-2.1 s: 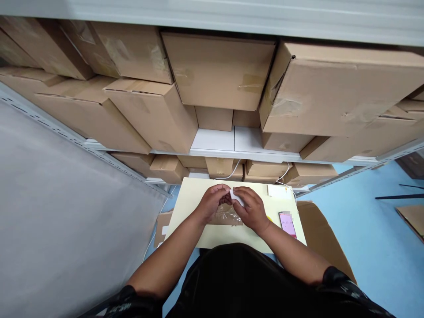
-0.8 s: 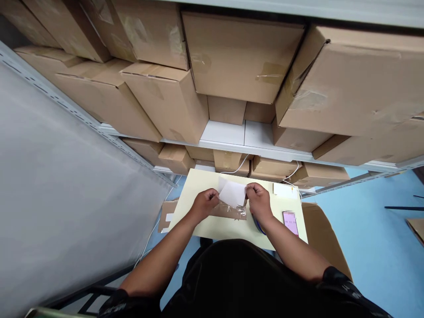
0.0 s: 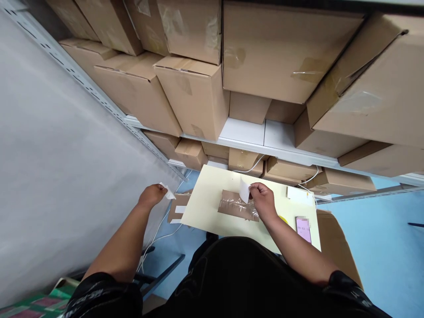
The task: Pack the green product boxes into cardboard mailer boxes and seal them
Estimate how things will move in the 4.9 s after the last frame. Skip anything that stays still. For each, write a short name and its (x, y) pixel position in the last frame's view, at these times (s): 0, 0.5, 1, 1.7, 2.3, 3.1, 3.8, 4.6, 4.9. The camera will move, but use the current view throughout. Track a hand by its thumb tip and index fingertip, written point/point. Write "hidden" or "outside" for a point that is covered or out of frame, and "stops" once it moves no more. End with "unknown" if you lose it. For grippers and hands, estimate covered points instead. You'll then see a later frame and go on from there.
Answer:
white shipping label: (244, 190) (243, 188) (246, 184) (250, 196) (244, 201) (240, 202) stops
left hand: (166, 192)/(164, 194) (187, 180)/(188, 182) (245, 199)/(244, 202) (241, 199)/(238, 203) (231, 199)/(230, 205) (228, 202)/(225, 205) (215, 198)/(219, 197) stops
right hand: (250, 187)/(248, 191) (251, 185)/(249, 189) (253, 186)/(252, 189) (259, 201)/(259, 204) (258, 207)/(259, 210) (254, 206)/(254, 209) (267, 207)/(259, 209) (264, 209)/(256, 210) (262, 209)/(255, 209)

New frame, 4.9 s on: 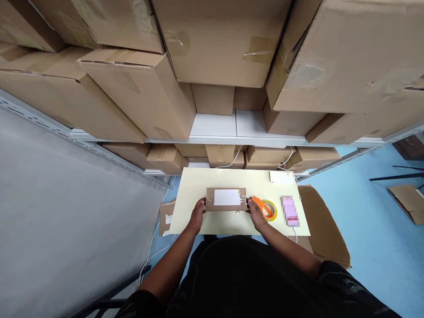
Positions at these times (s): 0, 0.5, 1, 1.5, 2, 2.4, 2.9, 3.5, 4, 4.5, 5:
white shipping label: (227, 197) (227, 188) (264, 198) (329, 220) (364, 223) (383, 234) (389, 238) (377, 236) (377, 236) hidden hidden
taped brown cardboard mailer box: (226, 199) (225, 190) (256, 195) (297, 206) (315, 210) (323, 223) (316, 226) (288, 226) stops
left hand: (202, 201)/(207, 199) (198, 191)/(205, 187) (233, 195)/(238, 189) (301, 211)/(298, 204) (339, 201)/(335, 200) (362, 203)/(355, 206) (376, 209)/(365, 212) (371, 208)/(361, 208) (363, 201)/(353, 205) (350, 193)/(341, 198) (305, 200)/(300, 200)
right hand: (249, 200)/(243, 201) (254, 196)/(245, 193) (296, 218)/(282, 209) (374, 254)/(345, 236) (407, 265)/(377, 246) outside/(392, 260) (423, 280)/(393, 263) (423, 276)/(397, 262) (411, 266)/(384, 255) (403, 249)/(377, 241) (365, 216)/(345, 213)

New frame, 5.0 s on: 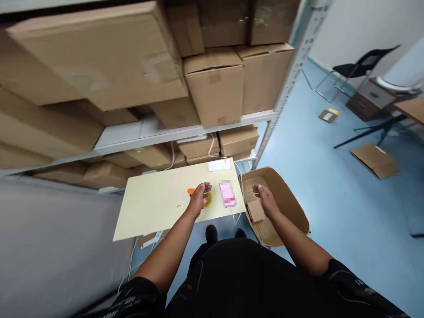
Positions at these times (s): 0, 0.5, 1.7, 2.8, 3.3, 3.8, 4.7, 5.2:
green product box: hidden hidden outside outside outside outside (15, 307) (101, 235)
left hand: (203, 184)/(209, 184) (144, 226)/(158, 219) outside outside outside outside outside (62, 269)/(70, 258)
right hand: (260, 185)/(253, 187) (206, 194)/(207, 195) (30, 286)/(55, 278) outside outside outside (22, 280)/(41, 271) (113, 221)/(124, 215)

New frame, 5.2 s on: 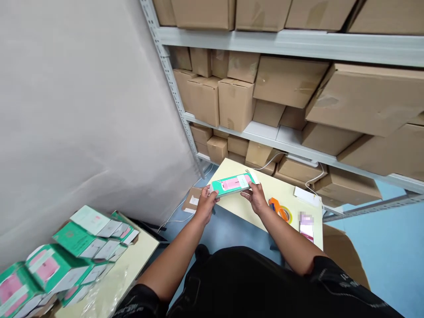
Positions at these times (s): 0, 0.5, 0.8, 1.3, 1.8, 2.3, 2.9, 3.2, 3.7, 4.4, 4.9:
green product box: (232, 185) (250, 178) (254, 178) (255, 185) (252, 186) (249, 181) (252, 183) (252, 182) (255, 183) stops
left hand: (217, 190)/(213, 185) (236, 173)/(235, 170) (241, 168)/(240, 169) (244, 178)/(243, 178) (243, 179)/(241, 178) (245, 180)/(243, 170) (249, 183)/(248, 177) (250, 182)/(248, 176) (253, 181)/(252, 179) (250, 183)/(254, 183) (252, 185)/(260, 178)
right hand: (249, 181)/(251, 182) (268, 181)/(268, 183) (269, 183)/(270, 186) (267, 191)/(269, 193) (263, 192)/(264, 193) (254, 188)/(257, 191) (258, 191)/(258, 186) (257, 189)/(259, 182) (257, 195)/(258, 189) (267, 184)/(264, 183) (259, 185)/(258, 178)

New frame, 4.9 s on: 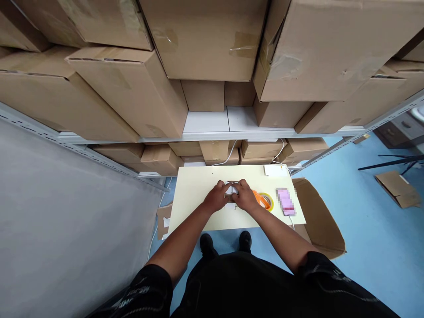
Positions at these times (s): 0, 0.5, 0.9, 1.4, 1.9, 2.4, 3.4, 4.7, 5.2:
green product box: (231, 191) (231, 191) (232, 193) (231, 196) (229, 196) (228, 193) (224, 188) (188, 196) (188, 196)
white cylindrical bottle: hidden hidden (232, 190) (232, 190) (230, 190) (234, 185) (251, 173) (242, 183) (232, 188)
left hand: (227, 198)/(232, 185) (230, 200)/(231, 187) (226, 192)/(225, 185) (232, 204)/(229, 187) (233, 203)/(229, 186) (233, 200)/(229, 184) (225, 195)/(219, 179) (228, 206)/(221, 182) (229, 191)/(222, 176)
right hand: (235, 194)/(230, 186) (234, 197)/(230, 191) (240, 193)/(238, 190) (229, 195)/(235, 191) (229, 197)/(233, 191) (232, 190)/(236, 179) (262, 165)/(267, 161) (260, 171)/(257, 174) (246, 189)/(240, 189)

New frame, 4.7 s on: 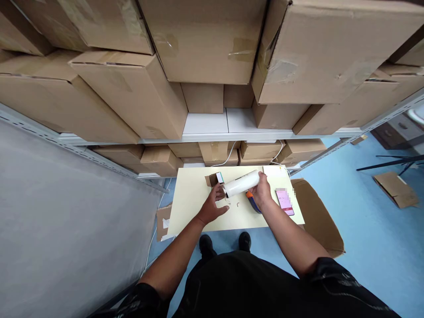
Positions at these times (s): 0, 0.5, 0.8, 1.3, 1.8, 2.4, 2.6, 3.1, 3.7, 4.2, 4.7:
white cylindrical bottle: (241, 184) (231, 189) (232, 189) (233, 190) (234, 191) (237, 192) (235, 192) (234, 192) stops
left hand: (228, 207)/(220, 183) (228, 192)/(221, 177) (232, 188)/(226, 175) (232, 190)/(228, 181) (234, 193)/(230, 185) (237, 195)/(233, 190) (235, 195)/(233, 189) (236, 195)/(231, 189) stops
right hand: (259, 172)/(256, 175) (245, 189)/(239, 190) (236, 197)/(234, 185) (240, 194)/(237, 188) (240, 192)/(239, 186) (243, 189)/(241, 186) (246, 189)/(242, 186) (242, 191)/(241, 186) stops

